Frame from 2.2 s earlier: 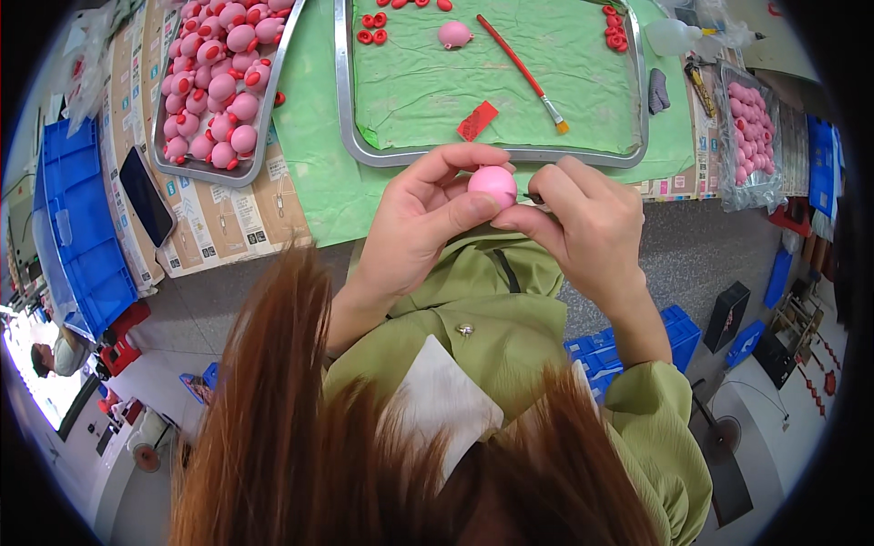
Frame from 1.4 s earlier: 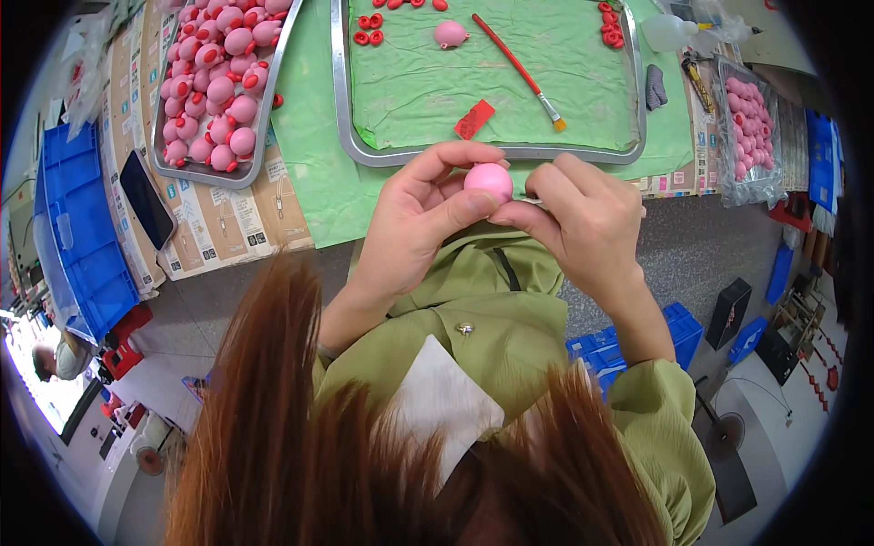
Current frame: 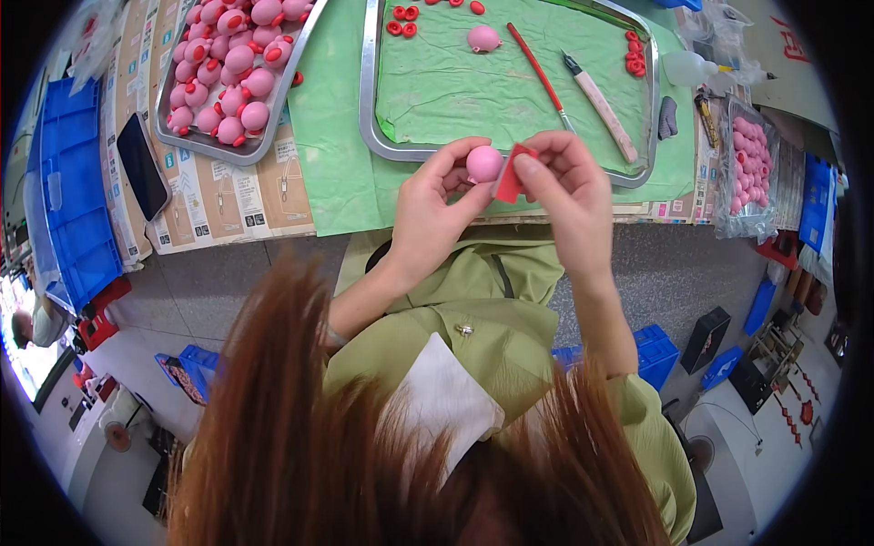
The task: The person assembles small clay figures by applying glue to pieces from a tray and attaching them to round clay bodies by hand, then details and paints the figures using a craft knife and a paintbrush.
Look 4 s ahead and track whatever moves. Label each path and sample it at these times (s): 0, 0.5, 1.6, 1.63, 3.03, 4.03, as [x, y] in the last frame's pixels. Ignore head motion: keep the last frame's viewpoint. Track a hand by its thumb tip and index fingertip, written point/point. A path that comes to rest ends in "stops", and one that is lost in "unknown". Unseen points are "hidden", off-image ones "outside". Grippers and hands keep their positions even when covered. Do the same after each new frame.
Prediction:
round pink clay figure: [483, 164] [482, 165] [476, 166] [475, 169] [471, 166] [470, 175]
red and grey sandpaper piece: [512, 173] [496, 169] [490, 152] [489, 160] [480, 171] [479, 181]
right hand: [522, 156]/[523, 143] [507, 144]/[515, 141] [499, 141]/[508, 144] [499, 143]/[508, 146] [495, 145]/[504, 148] [495, 153]/[505, 159]

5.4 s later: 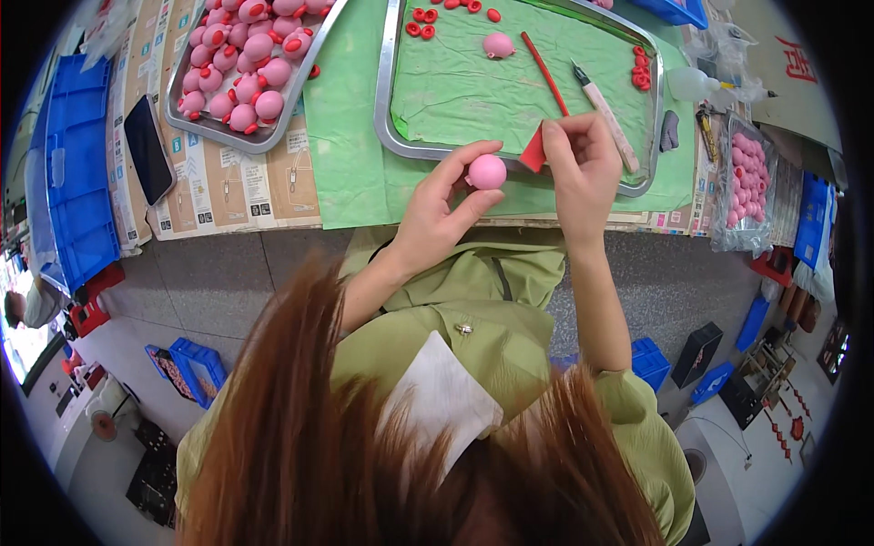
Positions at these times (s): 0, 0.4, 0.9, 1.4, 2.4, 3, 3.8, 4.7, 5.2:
round pink clay figure: [486, 172] [484, 176] [483, 171] [482, 171] [510, 161] [502, 146] [525, 136] [508, 148] [472, 161]
red and grey sandpaper piece: [535, 149] [496, 180] [488, 186] [488, 187] [529, 112] stops
red-handled paintbrush: [553, 91] [553, 91] [553, 91] [553, 91] [612, 150] [613, 129] hidden [625, 151] [625, 185]
left hand: [496, 196]/[494, 150] [495, 195]/[492, 156] [497, 192]/[492, 157] [500, 193]/[492, 158] [525, 190]/[513, 148] [525, 176]/[510, 150] [540, 167]/[526, 139] [527, 171]/[519, 133] [485, 187]/[482, 147]
right hand: [550, 124]/[552, 136] [508, 154]/[520, 158] [500, 158]/[516, 164] [496, 160]/[513, 163] [628, 132]/[616, 126] [575, 120]/[571, 113] [606, 100]/[604, 96] [578, 134]/[571, 129] [573, 172]/[571, 156]

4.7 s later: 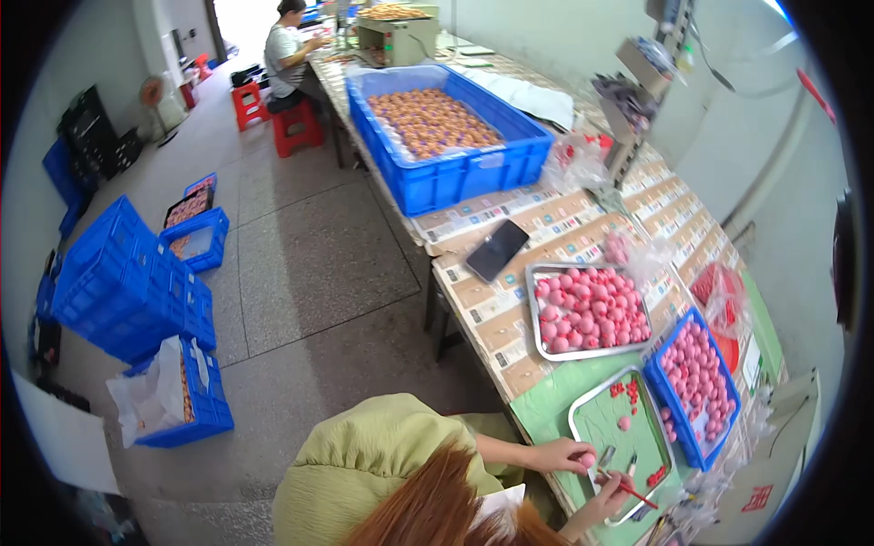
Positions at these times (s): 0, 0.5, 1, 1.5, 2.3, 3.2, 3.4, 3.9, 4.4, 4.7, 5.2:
round pink clay figure: [586, 460] [573, 450] [574, 456] [576, 454] [574, 451] [562, 443] [571, 451] [582, 452] stops
red-handled paintbrush: [630, 490] [622, 497] [618, 478] [614, 484] [614, 481] [607, 475] [613, 481] [622, 486] [629, 488] [630, 492] [629, 483]
left hand: [584, 474]/[594, 459] [568, 462]/[579, 450] [568, 465]/[582, 450] [566, 462]/[585, 449] [566, 459]/[584, 446] [556, 452]/[571, 438] [564, 459]/[579, 446] [578, 455]/[589, 446] [572, 471]/[588, 454] [574, 470]/[589, 454] [578, 462]/[594, 448]
right hand: [615, 476]/[613, 474] [604, 485]/[609, 479] [595, 466]/[593, 467] [593, 464]/[590, 465] [592, 462]/[592, 463] [588, 459]/[588, 461] [597, 465]/[595, 466] [601, 467]/[601, 466] [605, 473]/[606, 474] [612, 476]/[612, 475] [615, 475]/[616, 472]

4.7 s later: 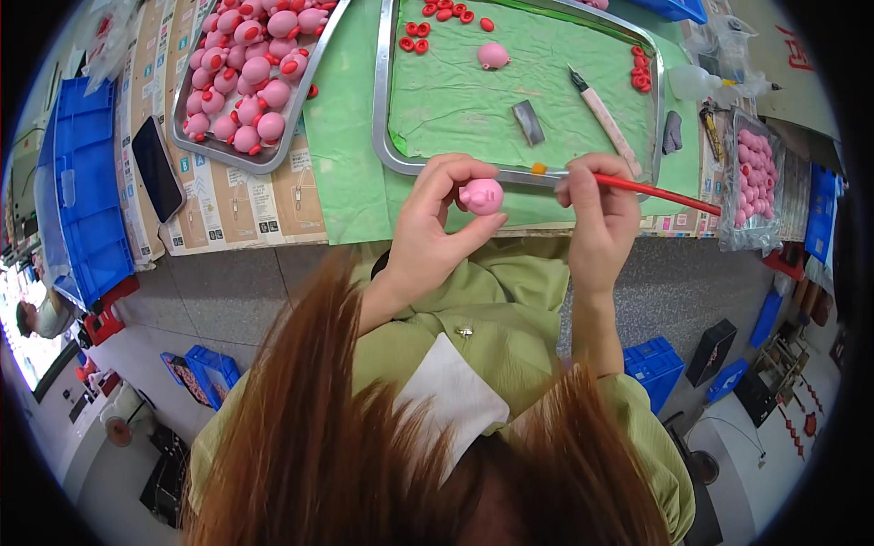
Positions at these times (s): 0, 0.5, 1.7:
round pink clay figure: [482, 197] [478, 189] [508, 195]
red-handled paintbrush: [628, 184] [612, 148] [565, 114]
left hand: [498, 219]/[491, 177] [490, 208]/[486, 162] [513, 221]/[507, 168]
right hand: [568, 175]/[567, 168] [574, 154]/[572, 140] [536, 176]/[530, 177]

